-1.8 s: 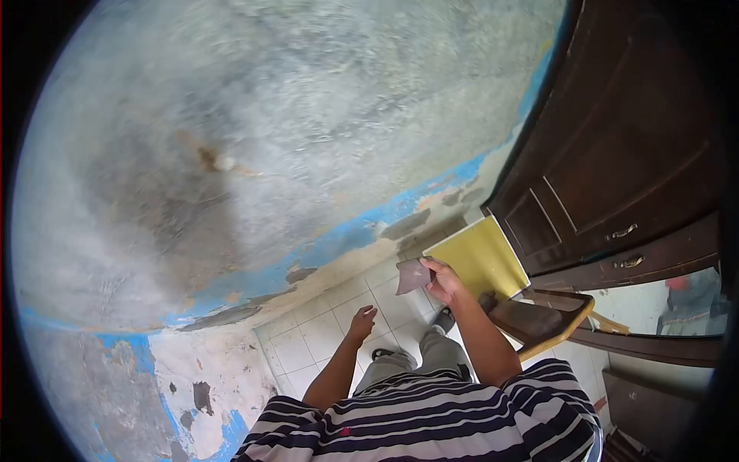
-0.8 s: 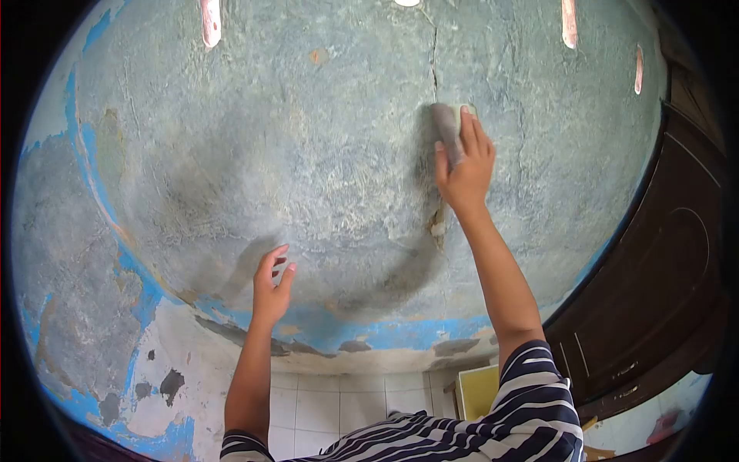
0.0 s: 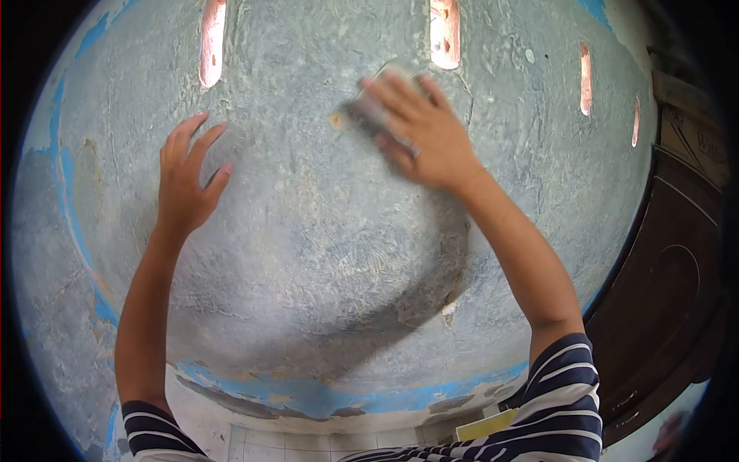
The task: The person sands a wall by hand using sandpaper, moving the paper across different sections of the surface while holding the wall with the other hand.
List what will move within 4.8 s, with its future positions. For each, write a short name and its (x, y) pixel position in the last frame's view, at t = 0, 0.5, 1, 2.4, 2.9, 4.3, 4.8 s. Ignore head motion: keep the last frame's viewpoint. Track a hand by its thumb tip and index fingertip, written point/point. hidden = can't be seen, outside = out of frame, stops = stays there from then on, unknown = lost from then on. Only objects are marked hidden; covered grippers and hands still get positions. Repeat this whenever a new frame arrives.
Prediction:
folded sheet of sandpaper: (382, 111) outside outside (411, 167) (429, 269) (428, 371) (422, 384)
left hand: (219, 165)/(219, 125) (212, 158)/(211, 113) (188, 133)/(164, 98) (234, 287)/(212, 256) (259, 301)/(232, 278) (300, 322)/(267, 303) (301, 322)/(265, 304)
right hand: (383, 139)/(367, 97) outside outside (389, 187)/(417, 151) (408, 285)/(425, 257) (427, 363)/(418, 367) (430, 375)/(416, 374)

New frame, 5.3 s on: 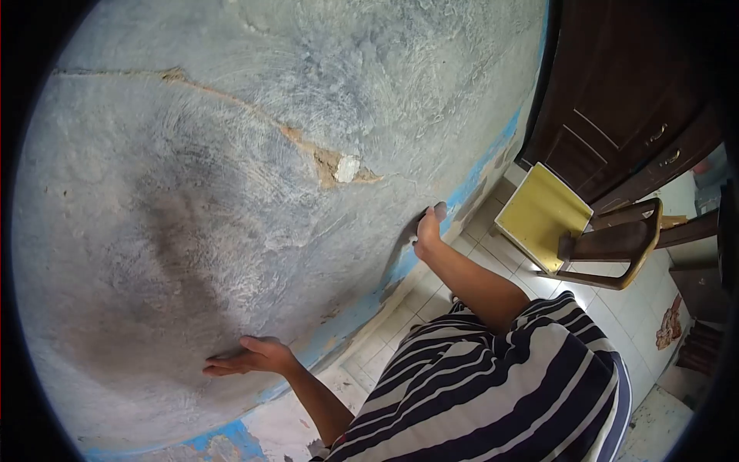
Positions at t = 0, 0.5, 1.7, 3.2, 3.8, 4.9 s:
folded sheet of sandpaper: (431, 219) (410, 240) (351, 260) (79, 314) (53, 333) hidden
left hand: (240, 337)/(206, 361) (246, 347)/(213, 366) (217, 397)/(200, 407) (229, 385)/(207, 405) (209, 400)/(187, 406) (197, 405)/(177, 411)
right hand: (430, 210)/(427, 212) (408, 230)/(396, 232) (337, 274)/(356, 249) (105, 318)/(67, 305) (83, 333)/(51, 343) unknown

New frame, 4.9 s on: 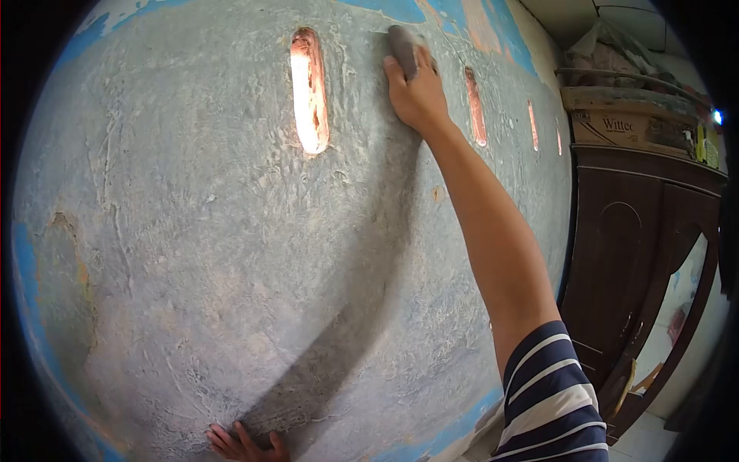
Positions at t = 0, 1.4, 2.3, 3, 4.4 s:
folded sheet of sandpaper: (406, 50) (416, 113) (449, 284) (447, 379) (428, 420)
left hand: (277, 431)/(233, 418) (270, 434)/(231, 423) (284, 439)/(246, 427) (293, 440)/(256, 430) unknown
right hand: (392, 61)/(408, 41) (395, 136)/(411, 101) (424, 307)/(437, 276) (427, 388)/(447, 368) (429, 413)/(427, 415)

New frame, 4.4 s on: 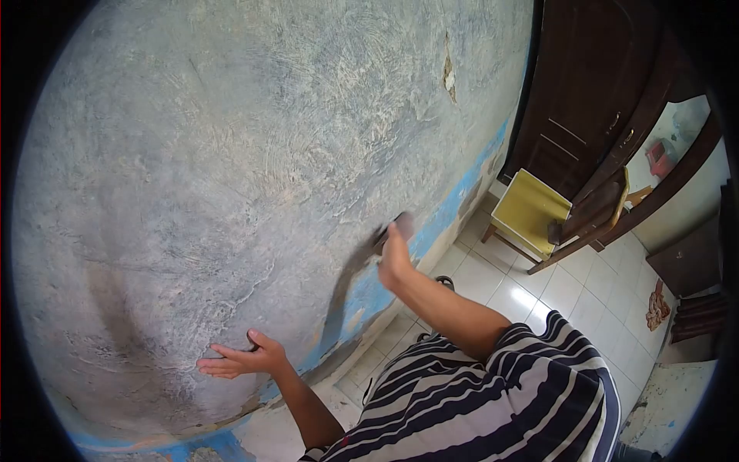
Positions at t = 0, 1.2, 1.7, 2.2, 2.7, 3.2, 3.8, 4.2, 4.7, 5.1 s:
folded sheet of sandpaper: (397, 230) (355, 203) (333, 118) (264, 4) hidden hidden hidden hidden hidden hidden
right hand: (394, 222)/(395, 222) (353, 232)/(358, 195) (305, 171)/(290, 133) (245, 63)/(231, 1) unknown

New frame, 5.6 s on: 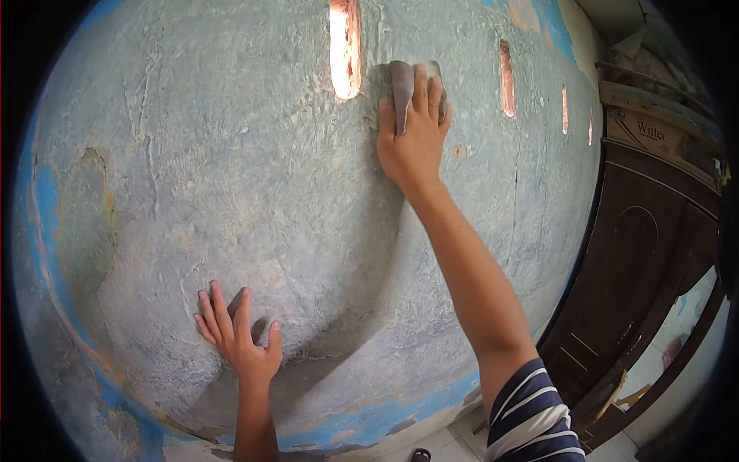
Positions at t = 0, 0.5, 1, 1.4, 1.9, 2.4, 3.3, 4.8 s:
folded sheet of sandpaper: (412, 90) (420, 181) (414, 289) (399, 328) (414, 365) (402, 387) (411, 399) (364, 399)
left hand: (272, 320)/(244, 289) (284, 343)/(256, 316) (302, 349)/(272, 326) (304, 364)/(275, 343) (258, 373)/(226, 357) (271, 382)/(240, 366) (272, 388)/(253, 371) (272, 391)/(260, 377)
right hand: (382, 105)/(400, 74) (384, 205)/(395, 165) (391, 310)/(399, 281) (394, 348)/(394, 322) (398, 377)/(409, 355) (395, 385)/(392, 390) (409, 393)/(401, 392) (350, 404)/(374, 393)

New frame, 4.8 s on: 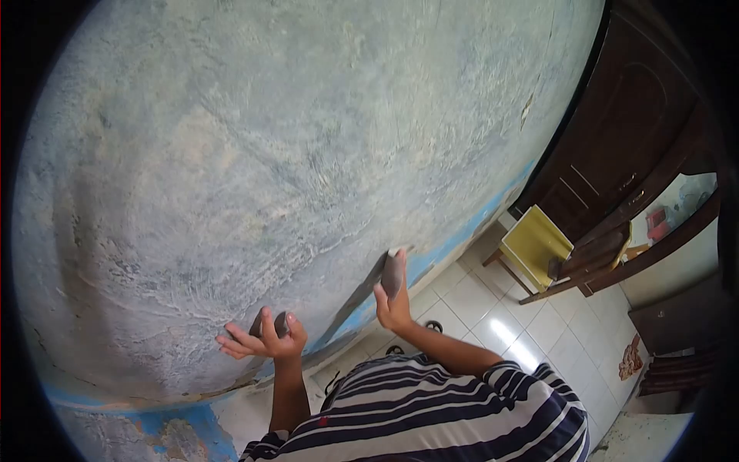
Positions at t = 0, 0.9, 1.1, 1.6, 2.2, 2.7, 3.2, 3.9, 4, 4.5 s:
folded sheet of sandpaper: (394, 269) (403, 239) (415, 242) (405, 211) (412, 193) (397, 177) (409, 100) outside outside hidden
left hand: (287, 315)/(264, 305) (289, 317)/(267, 308) (287, 316)/(266, 307) (286, 315)/(263, 305) (312, 295)/(267, 281) (284, 237)/(223, 206) (249, 143)/(170, 94) (257, 135)/(165, 90) (255, 133)/(166, 85) (202, 116)/(123, 56)
right hand: (380, 282)/(402, 257) (382, 261)/(409, 228) (395, 254)/(419, 225) (387, 229)/(398, 197) (400, 218)/(393, 192) (405, 210)/(380, 187) (398, 154)/(391, 99) (407, 75)/outside (400, 13)/outside unknown

